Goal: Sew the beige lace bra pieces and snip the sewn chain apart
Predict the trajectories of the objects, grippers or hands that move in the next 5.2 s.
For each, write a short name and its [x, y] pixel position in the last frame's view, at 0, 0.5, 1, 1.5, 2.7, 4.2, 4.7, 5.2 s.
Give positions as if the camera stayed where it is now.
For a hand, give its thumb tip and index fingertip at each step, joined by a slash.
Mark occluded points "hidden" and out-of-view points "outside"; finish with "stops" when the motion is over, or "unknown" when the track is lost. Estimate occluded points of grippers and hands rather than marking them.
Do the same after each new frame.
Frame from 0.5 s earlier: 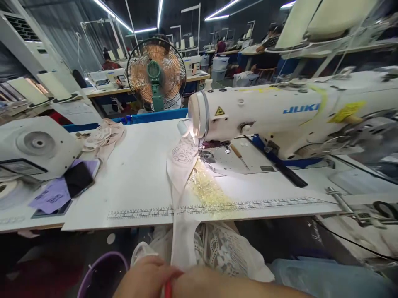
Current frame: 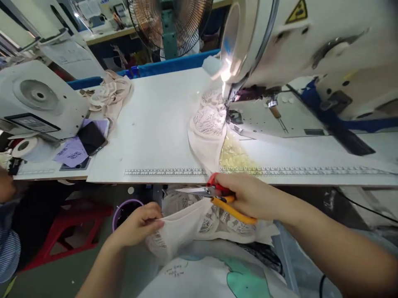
scissors with orange and red handles: [219, 195] [201, 195] [198, 189] [192, 194] [216, 222] hidden [243, 229] [284, 209]
beige lace bra piece: [196, 223] [213, 222] [220, 220] [220, 223] [204, 223] [214, 221] [208, 227] [245, 234]
left hand: [164, 221]/[162, 230] [197, 209]/[194, 211] [198, 204]/[192, 207] [198, 204]/[198, 201] [191, 204]/[184, 207] [211, 229]/[215, 232] [182, 213]/[190, 215] [240, 218]/[252, 192]
right hand: [228, 201]/[226, 202] [205, 205]/[212, 199] [205, 201]/[211, 195] [204, 201]/[210, 196] [208, 238]/[224, 233] unknown

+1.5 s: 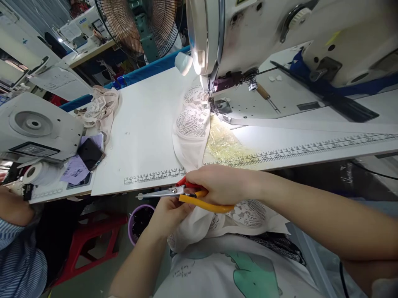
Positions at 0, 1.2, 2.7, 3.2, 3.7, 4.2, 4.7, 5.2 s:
scissors with orange and red handles: [187, 194] [218, 218] hidden [245, 221] [283, 194] [292, 200] [274, 216] [274, 216]
beige lace bra piece: [218, 219] [204, 220] [216, 217] [209, 224] [246, 227] [252, 229] [239, 226] [237, 227]
left hand: [195, 203]/[196, 200] [188, 204]/[184, 208] [213, 225]/[217, 228] [181, 214]/[189, 215] [237, 210]/[243, 183] [248, 205]/[243, 218] [239, 198]/[221, 210] [238, 199]/[223, 209]
right hand: [199, 199]/[204, 194] [212, 235]/[227, 228] unknown

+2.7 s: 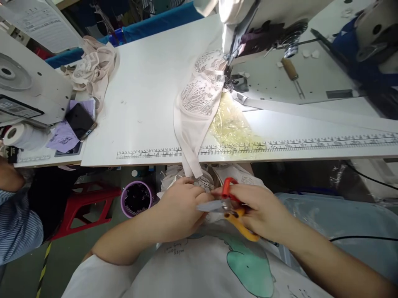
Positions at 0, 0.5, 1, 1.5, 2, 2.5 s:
scissors with orange and red handles: hidden [238, 205] [284, 184] [297, 191] [270, 204] [269, 204]
beige lace bra piece: [208, 199] [201, 205] [239, 211] [245, 214] [232, 209] [230, 210]
left hand: [205, 206]/[208, 209] [174, 193]/[183, 194] [234, 195]/[248, 168] [247, 191]/[238, 203] [238, 184]/[217, 193] [236, 185]/[218, 192]

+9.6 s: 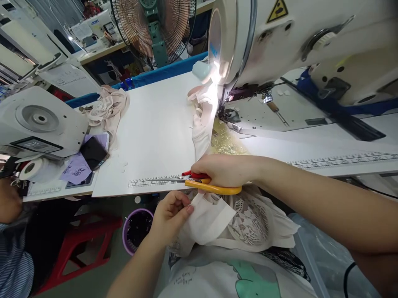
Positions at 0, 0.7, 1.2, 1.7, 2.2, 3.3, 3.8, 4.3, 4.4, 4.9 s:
scissors with orange and red handles: [196, 181] [191, 184] [227, 190] [218, 214] [216, 213] [284, 193] [249, 230] [263, 225] [268, 228] [292, 203]
beige lace bra piece: [227, 222] [228, 219] [214, 223] [206, 226] [206, 227] [259, 222] [229, 239] [223, 233] [222, 232] [258, 240]
left hand: [193, 206]/[188, 206] [192, 200]/[186, 202] [187, 195]/[188, 202] [190, 197]/[186, 206] [189, 197]/[185, 208] [226, 218]/[226, 209] [229, 229]/[228, 232] [191, 212]/[199, 209] [196, 210]/[201, 205] [246, 219]/[247, 189]
right hand: [202, 189]/[208, 185] [201, 190]/[204, 185] [207, 208]/[214, 199] [217, 232]/[228, 228] [212, 227]/[226, 228] [287, 198]/[305, 202] [247, 234]/[261, 236] [245, 228]/[269, 229] [248, 230]/[273, 232] [263, 215]/[262, 206]

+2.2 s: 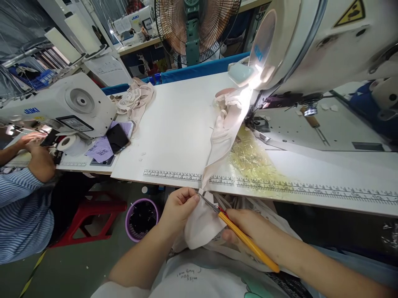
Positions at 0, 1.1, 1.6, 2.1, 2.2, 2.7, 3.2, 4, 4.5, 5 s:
scissors with orange and red handles: [225, 218] [311, 215] [260, 243] [278, 243] [283, 247] [321, 228] [308, 214] [297, 238] [295, 239] [288, 238]
beige lace bra piece: [215, 228] [274, 238] [236, 246] [231, 238] [231, 236] [272, 254] [265, 248] [248, 246] [244, 248] [237, 243]
left hand: [201, 196]/[195, 204] [237, 225]/[238, 216] [238, 236]/[236, 239] [202, 210]/[210, 209] [208, 208]/[214, 206] [261, 230]/[271, 200] [267, 225]/[262, 225] [261, 221]/[248, 221] [259, 222]/[246, 221] [233, 214]/[224, 214]
right hand: [219, 230]/[233, 234] [313, 221]/[337, 231] [257, 247]/[272, 252] [256, 240]/[284, 248] [259, 242]/[288, 253] [281, 232]/[281, 223] [267, 214]/[273, 215] [312, 272]/[313, 257] [287, 254]/[311, 256] [264, 253]/[259, 226]

